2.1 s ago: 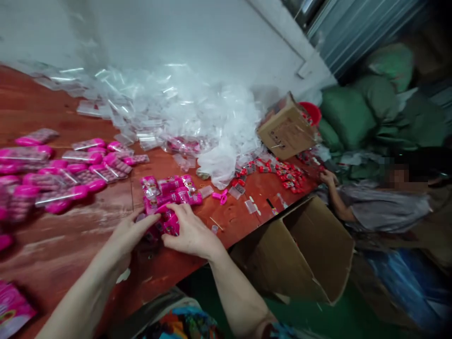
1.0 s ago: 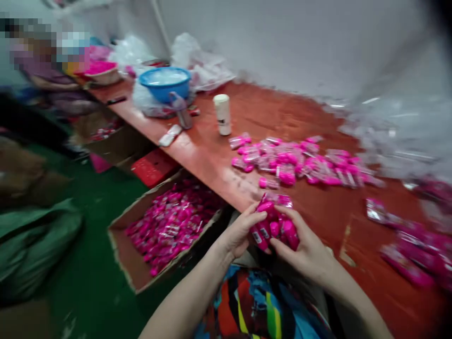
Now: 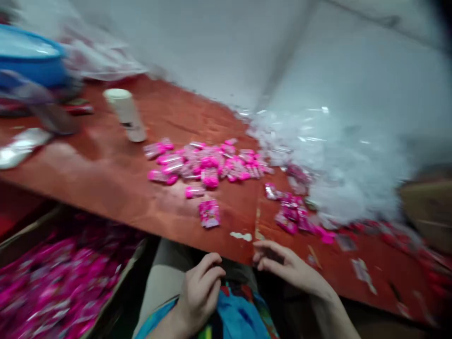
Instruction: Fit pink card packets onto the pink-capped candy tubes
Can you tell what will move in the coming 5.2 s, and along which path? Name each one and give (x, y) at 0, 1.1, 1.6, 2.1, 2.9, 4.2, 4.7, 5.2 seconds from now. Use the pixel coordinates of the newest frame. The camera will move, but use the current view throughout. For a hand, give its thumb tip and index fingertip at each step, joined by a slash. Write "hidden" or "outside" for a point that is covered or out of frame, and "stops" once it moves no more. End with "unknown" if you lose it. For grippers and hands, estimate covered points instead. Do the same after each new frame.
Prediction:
handful of pink wrapped candy tubes: (295, 220) (284, 214) (279, 206) (284, 204) hidden hidden hidden hidden
pink wrapped candy tube: (312, 198) (312, 198) (312, 198) (312, 198) hidden (294, 197) (155, 216) hidden
left hand: (217, 276)/(226, 276) (288, 205)/(291, 197) unknown
right hand: (265, 260)/(255, 249) (288, 224)/(286, 212) (287, 214)/(278, 205) (277, 213)/(275, 204) (139, 283)/(143, 272) (299, 203)/(295, 194) (159, 246)/(145, 217) (220, 195)/(215, 190)

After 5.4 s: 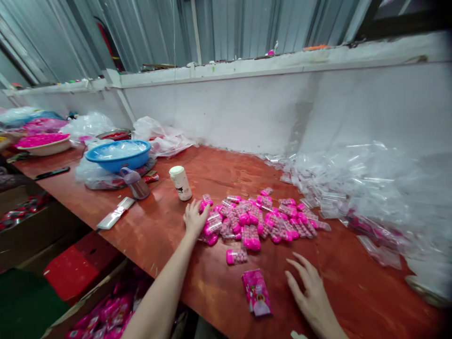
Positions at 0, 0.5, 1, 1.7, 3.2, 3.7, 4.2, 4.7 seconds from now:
pile of pink-capped candy tubes: (258, 220) (268, 218) (276, 223) stops
pink-capped candy tube: (206, 201) (206, 201) (229, 188) (254, 191) stops
pink-capped candy tube: hidden (227, 222) (227, 222) (229, 235) stops
stack of pink card packets: (256, 292) (256, 292) (256, 292) (256, 292) (244, 296) (248, 307) (241, 302) (241, 298)
pink card packet: hidden hidden hidden hidden hidden hidden (242, 304) (219, 306)
left hand: (208, 207)/(204, 202) (247, 201)/(246, 198) (235, 189)/(232, 185) (218, 221)/(215, 216) (248, 321)/(255, 307) (257, 329)/(258, 325) (254, 324)/(254, 338) (221, 312)/(220, 314)
right hand: (289, 273)/(287, 260) (282, 268)/(283, 252) (292, 265)/(287, 256) (295, 267)/(288, 258) (283, 293)/(277, 283) (263, 314)/(257, 293) (254, 317)/(249, 299) (243, 272)/(239, 267)

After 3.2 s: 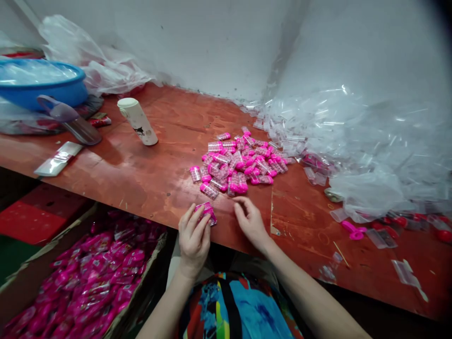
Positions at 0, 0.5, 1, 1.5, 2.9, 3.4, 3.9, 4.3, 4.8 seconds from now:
pink card packet: hidden hidden (202, 215) (182, 218) (194, 217) (201, 224) (211, 229) (217, 231) (215, 230)
pink-capped candy tube: (209, 190) (209, 190) (209, 190) (207, 189) (218, 228) (227, 233) (234, 224) (241, 225) (237, 224)
left hand: (208, 225)/(213, 215) (213, 226)/(215, 225) (211, 224)/(211, 233) (182, 220)/(184, 223) (195, 222)/(199, 224) (198, 225)/(203, 230) (210, 231)/(214, 238) (218, 235)/(222, 247) (216, 235)/(218, 245)
right hand: (237, 205)/(233, 200) (217, 216)/(215, 206) (211, 221)/(209, 211) (205, 196)/(203, 194) (219, 236)/(220, 220) (221, 238)/(222, 223) (219, 232)/(227, 212) (229, 226)/(235, 212) (228, 227)/(232, 213)

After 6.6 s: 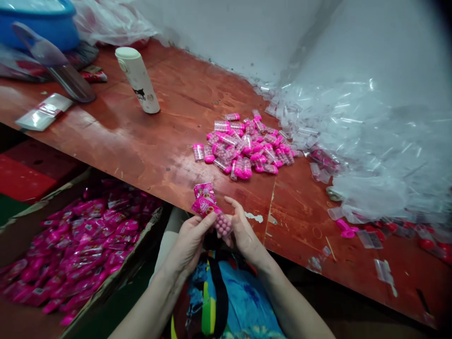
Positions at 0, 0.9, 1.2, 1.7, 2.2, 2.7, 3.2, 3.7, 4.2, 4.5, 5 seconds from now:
pink card packet: (205, 206) (172, 217) hidden hidden hidden hidden hidden hidden hidden hidden hidden
pink-capped candy tube: (221, 222) (174, 218) hidden hidden hidden hidden hidden hidden hidden hidden hidden
pink card packet: hidden hidden hidden (208, 199) (218, 196) (210, 193) (217, 201) (217, 200) (216, 201) (215, 201) (221, 204)
pink-capped candy tube: hidden hidden hidden hidden hidden (246, 167) (253, 189) (250, 192) (227, 210) (228, 213) (225, 210)
left hand: (216, 213)/(222, 221) (174, 215)/(167, 203) (123, 224)/(115, 224) (211, 202)/(209, 217) (222, 198)/(220, 213) (206, 193)/(204, 203) (215, 199)/(213, 208) (218, 199)/(214, 207) (215, 200)/(217, 214) (224, 203)/(224, 213) (231, 211)/(231, 220)
right hand: (233, 217)/(224, 202) (205, 223)/(201, 214) (207, 207)/(203, 192) (224, 211)/(218, 195) (227, 198)/(224, 190) (254, 177)/(241, 163) (258, 191)/(254, 179) (253, 196)/(250, 183) (231, 214)/(230, 199) (229, 217)/(229, 199) (230, 220)/(231, 200)

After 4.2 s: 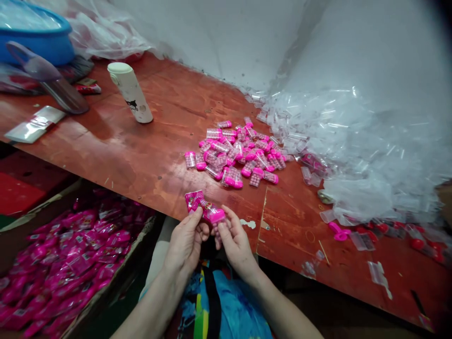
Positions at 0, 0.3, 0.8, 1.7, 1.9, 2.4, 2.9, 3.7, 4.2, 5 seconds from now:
pink card packet: (206, 209) (204, 210) (210, 212) (174, 227) (105, 243) hidden hidden hidden hidden hidden
pink-capped candy tube: (217, 218) (217, 221) (215, 218) (175, 229) (107, 242) hidden hidden hidden hidden hidden
pink card packet: hidden hidden hidden hidden hidden (193, 203) (212, 205) (204, 208) (206, 208) (206, 204)
pink-capped candy tube: hidden hidden hidden hidden hidden hidden (235, 178) (236, 174) (235, 189) (220, 212)
left hand: (204, 208)/(206, 223) (213, 211)/(214, 222) (220, 219)/(220, 228) (181, 229)/(174, 217) (110, 246)/(96, 248) (193, 212)/(195, 228) (216, 210)/(209, 227) (207, 206)/(206, 219) (204, 205)/(202, 219) (208, 204)/(208, 222)
right hand: (220, 222)/(220, 206) (218, 225)/(219, 207) (220, 229)/(221, 207) (195, 233)/(190, 220) (198, 214)/(195, 199) (205, 222)/(194, 209) (223, 205)/(222, 195) (236, 185)/(223, 174) (236, 193)/(231, 188) (222, 218)/(224, 203)

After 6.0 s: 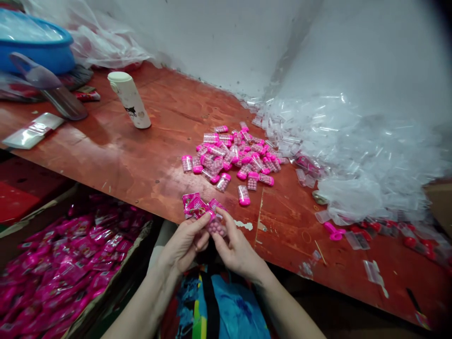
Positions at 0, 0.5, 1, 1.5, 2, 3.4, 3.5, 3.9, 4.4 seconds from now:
pink card packet: (202, 209) (204, 219) hidden hidden hidden hidden hidden hidden hidden
pink card packet: (216, 205) (216, 205) (213, 206) (216, 209) (221, 209) (215, 210) (213, 210) stops
pink-capped candy tube: (244, 195) (244, 195) (244, 195) (244, 195) (244, 195) (223, 220) (223, 221) (223, 227) (220, 230)
right hand: (214, 235)/(214, 211) (214, 232)/(210, 213) (221, 209)/(222, 207) (220, 216)/(224, 211) (225, 213)/(223, 207) (224, 229)/(223, 211) (224, 230)/(224, 210) (222, 236)/(219, 211) (221, 231)/(216, 213)

